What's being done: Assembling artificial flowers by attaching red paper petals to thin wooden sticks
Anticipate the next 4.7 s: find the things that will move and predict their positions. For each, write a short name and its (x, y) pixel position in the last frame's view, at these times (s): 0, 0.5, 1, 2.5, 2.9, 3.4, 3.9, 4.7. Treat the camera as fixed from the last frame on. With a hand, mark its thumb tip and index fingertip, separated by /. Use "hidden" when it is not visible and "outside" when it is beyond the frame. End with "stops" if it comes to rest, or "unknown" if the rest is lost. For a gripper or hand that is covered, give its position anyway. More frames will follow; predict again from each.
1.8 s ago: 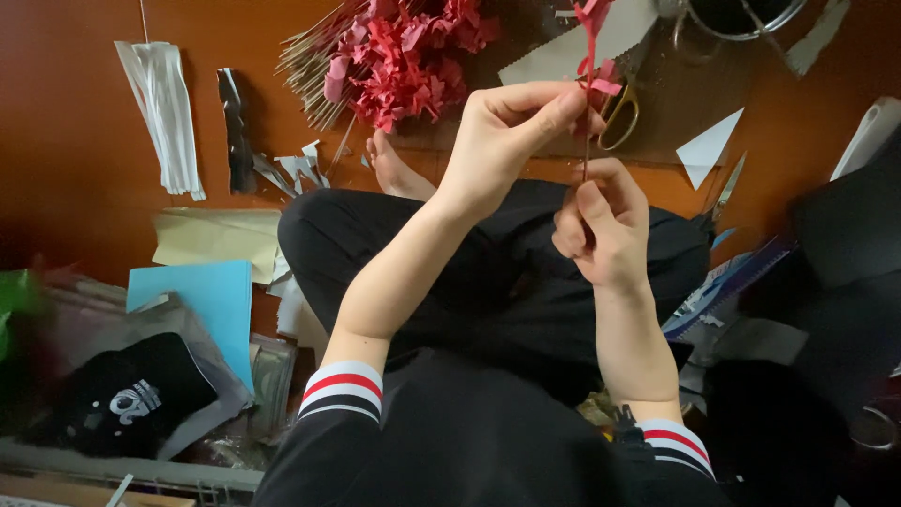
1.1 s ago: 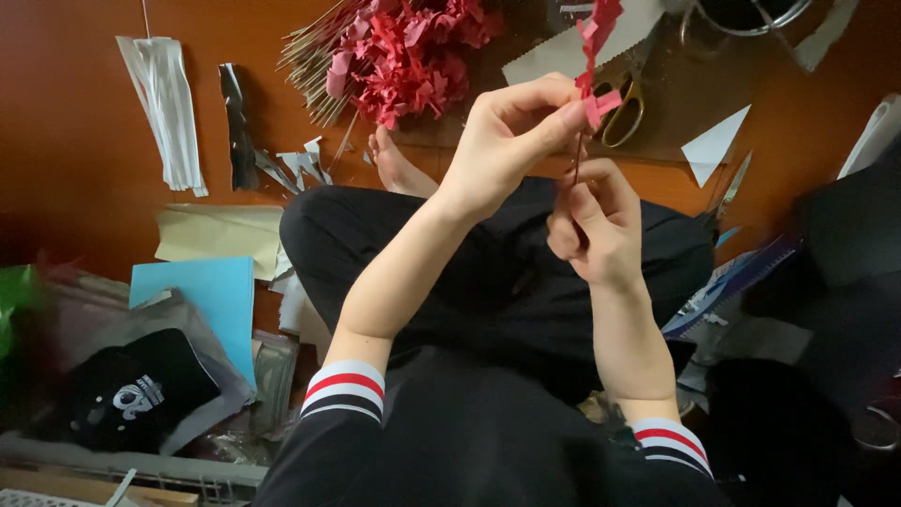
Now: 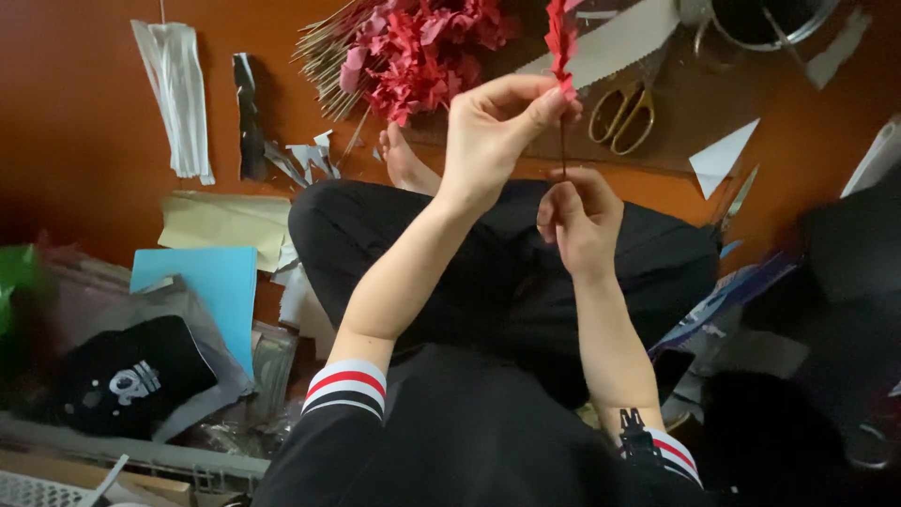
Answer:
red paper flower stem: (562, 87) (406, 60) (230, 6) stops
thin wooden stick: hidden hidden hidden hidden (498, 133) (546, 180) (559, 98) (466, 89)
fringed red paper strip: hidden hidden hidden hidden hidden hidden (427, 18) (301, 1)
left hand: (564, 100)/(569, 100) (419, 98)/(427, 96) (238, 19)/outside (376, 84)/(377, 69) (458, 116)/(460, 93) (424, 10)/(426, 6) (442, 20)/(434, 12) (315, 3)/outside
right hand: (564, 185)/(550, 178) (456, 183)/(441, 161) (454, 194)/(444, 195) (471, 169)/(462, 162) (512, 111)/(489, 125) (564, 160)/(536, 183) (522, 116)/(502, 99) (440, 86)/(430, 73)

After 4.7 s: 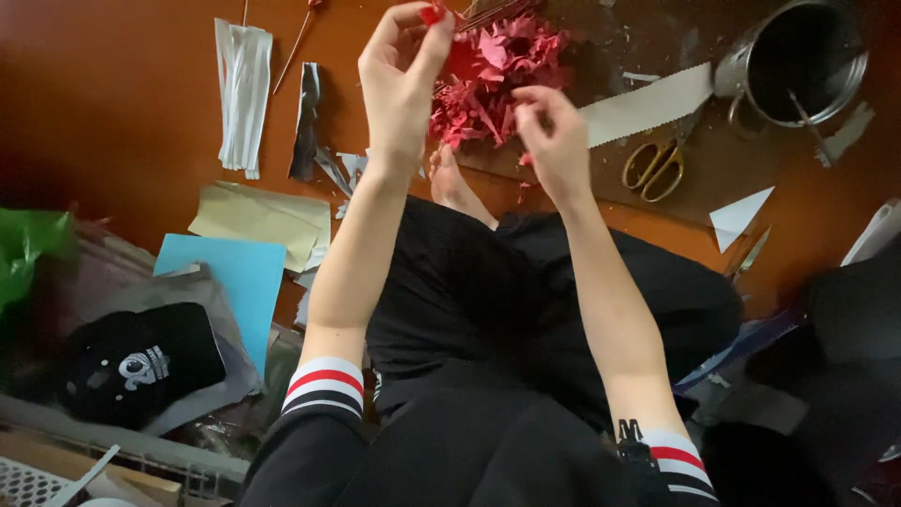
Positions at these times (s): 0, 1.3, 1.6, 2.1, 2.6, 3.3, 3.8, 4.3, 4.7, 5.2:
thin wooden stick: (541, 120) (676, 144) (661, 146) (694, 127) (721, 124) (750, 121) (734, 135) (633, 156) (622, 172) (628, 179)
fringed red paper strip: (436, 23) (578, 160) (578, 158) (557, 169) (556, 159) (561, 175) (542, 177) (572, 143) (575, 173) (579, 172)
left hand: (450, 25)/(450, 23) (591, 167)/(595, 158) (589, 172)/(593, 156) (572, 145)/(576, 138) (557, 135)/(560, 135) (568, 159)/(571, 145) (554, 156)/(555, 143) (581, 117)/(588, 99) (592, 131)/(600, 108) (599, 128)/(605, 107)
right hand: (518, 114)/(509, 102) (602, 147)/(598, 147) (602, 144)/(615, 107) (697, 142)/(696, 124) (796, 109)/(787, 100) (759, 146)/(751, 140) (738, 152)/(727, 147) (660, 200)/(649, 201) (651, 218)/(644, 215) (655, 223)/(647, 220)

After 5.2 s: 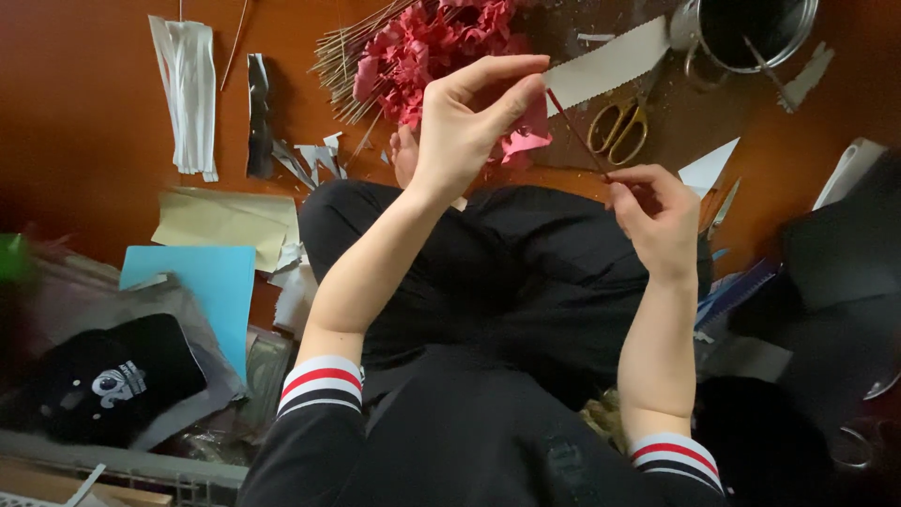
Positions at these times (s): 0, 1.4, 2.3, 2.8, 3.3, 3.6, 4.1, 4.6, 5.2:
thin wooden stick: (580, 138) (597, 148) (596, 143) (609, 145) (608, 155) (603, 158) (601, 168) (587, 165) (555, 155)
fringed red paper strip: (525, 134) (549, 148) (543, 133) (568, 129) (561, 145) (569, 139) (562, 144) (551, 140) (562, 84)
left hand: (538, 84)/(543, 62) (567, 101)/(570, 71) (561, 97)/(571, 69) (562, 108)/(576, 68) (560, 144)/(575, 118) (551, 137)/(552, 128) (564, 162)/(531, 149) (557, 123)/(535, 101) (531, 85)/(524, 94)
right hand: (616, 183)/(608, 180) (624, 179)/(625, 175) (627, 179)/(627, 173) (640, 171)/(634, 168) (645, 173)/(645, 168) (648, 172)/(647, 168) (642, 173)/(644, 167) (623, 179)/(627, 171) (577, 194)/(567, 175)

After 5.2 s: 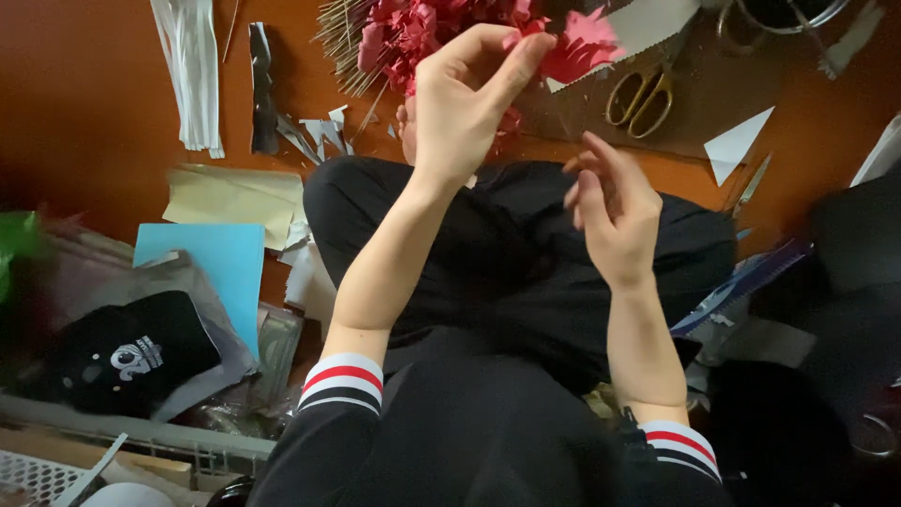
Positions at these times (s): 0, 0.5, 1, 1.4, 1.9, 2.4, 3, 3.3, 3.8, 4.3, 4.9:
thin wooden stick: (566, 127) (560, 128) (559, 133) (559, 133) (561, 128) (577, 126) (580, 128) (580, 129) (582, 117) (574, 118) (580, 124)
fringed red paper strip: (574, 46) (572, 55) (571, 74) (574, 75) (568, 66) (605, 85) (611, 81) (613, 84) (602, 86) (596, 70) (600, 81)
left hand: (540, 47)/(532, 59) (548, 73)/(540, 56) (556, 82)/(555, 66) (556, 82)/(559, 71) (551, 72)/(551, 61) (588, 89)/(591, 69) (598, 92)/(598, 72) (595, 93)/(600, 75) (592, 78)/(598, 64) (582, 73)/(590, 64) (584, 91)/(590, 77)
right hand: (590, 170)/(579, 149) (575, 180)/(572, 175) (567, 187)/(566, 179) (568, 179)/(571, 175) (568, 165)/(567, 164) (579, 168)/(560, 161) (566, 163)/(575, 172) (581, 165)/(566, 160) (582, 156)/(566, 161) (568, 142)/(575, 146) (570, 143)/(597, 157)

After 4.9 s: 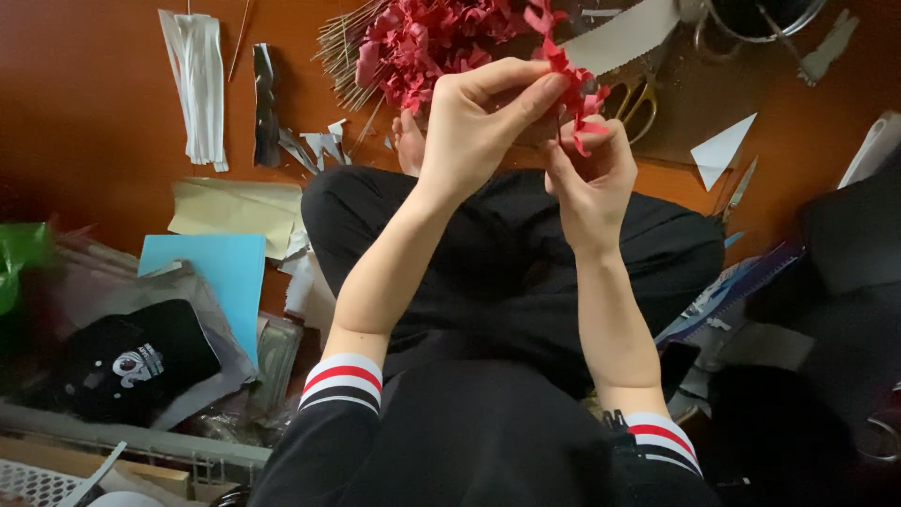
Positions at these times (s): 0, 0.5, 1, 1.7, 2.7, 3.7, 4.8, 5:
thin wooden stick: (558, 121) (551, 122) (550, 124) (549, 140) (539, 133) (543, 144) (528, 149) (529, 141)
fringed red paper strip: (572, 79) (562, 81) (562, 89) (552, 90) (535, 84) (543, 97) (523, 81) (522, 83)
left hand: (557, 88)/(563, 76) (554, 94)/(560, 87) (545, 100)/(562, 92) (549, 124)/(553, 121) (528, 98)/(528, 88) (547, 128)/(543, 110) (524, 100)/(519, 81) (523, 100)/(520, 85)
right hand: (552, 141)/(577, 154) (554, 140)/(556, 149) (551, 146)/(544, 151) (547, 145)/(578, 113) (539, 161)/(528, 152) (580, 121)/(584, 124) (528, 172)/(518, 156) (528, 164)/(526, 136)

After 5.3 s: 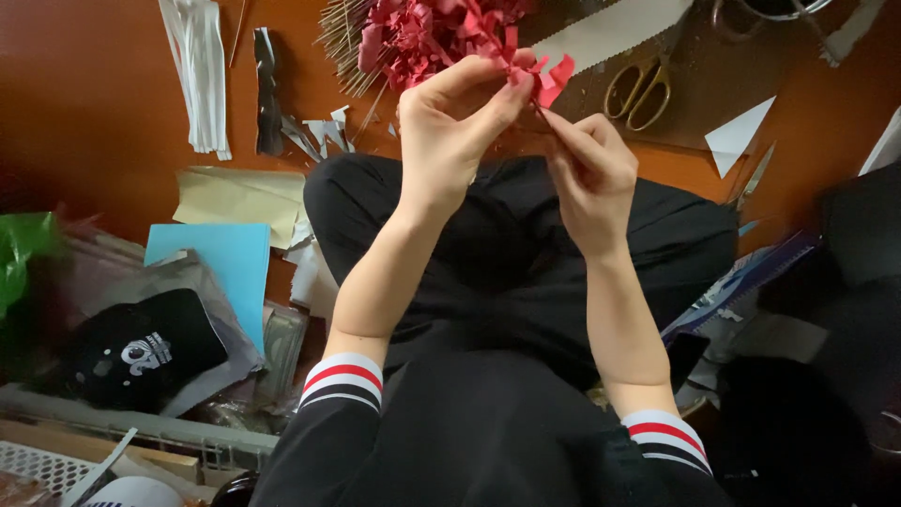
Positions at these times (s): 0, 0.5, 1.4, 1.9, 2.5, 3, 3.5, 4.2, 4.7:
thin wooden stick: (539, 110) (541, 98) (519, 43) (483, 91) (501, 3) outside (512, 10) (572, 90) (562, 83)
fringed red paper strip: (524, 68) (517, 58) (512, 28) (473, 60) outside outside outside outside outside
glue applicator stick: (814, 25) (814, 25) (799, 17) (788, 37) (757, 13) (616, 96) (829, 1) (871, 36) (871, 36)
left hand: (526, 83)/(527, 67) (529, 75)/(534, 56) (526, 53)/(530, 40) (495, 99)/(488, 90) (517, 16)/(511, 8) outside (517, 20)/(517, 28) (577, 59)/(568, 55) (557, 46)/(554, 47)
right hand: (551, 136)/(547, 109) (556, 127)/(554, 102) (799, 42)/(830, 24) (776, 105)/(780, 92) (764, 129)/(757, 113) (692, 188)/(673, 169) (809, 86)/(794, 79) (589, 135)/(579, 126) (596, 116)/(589, 104)

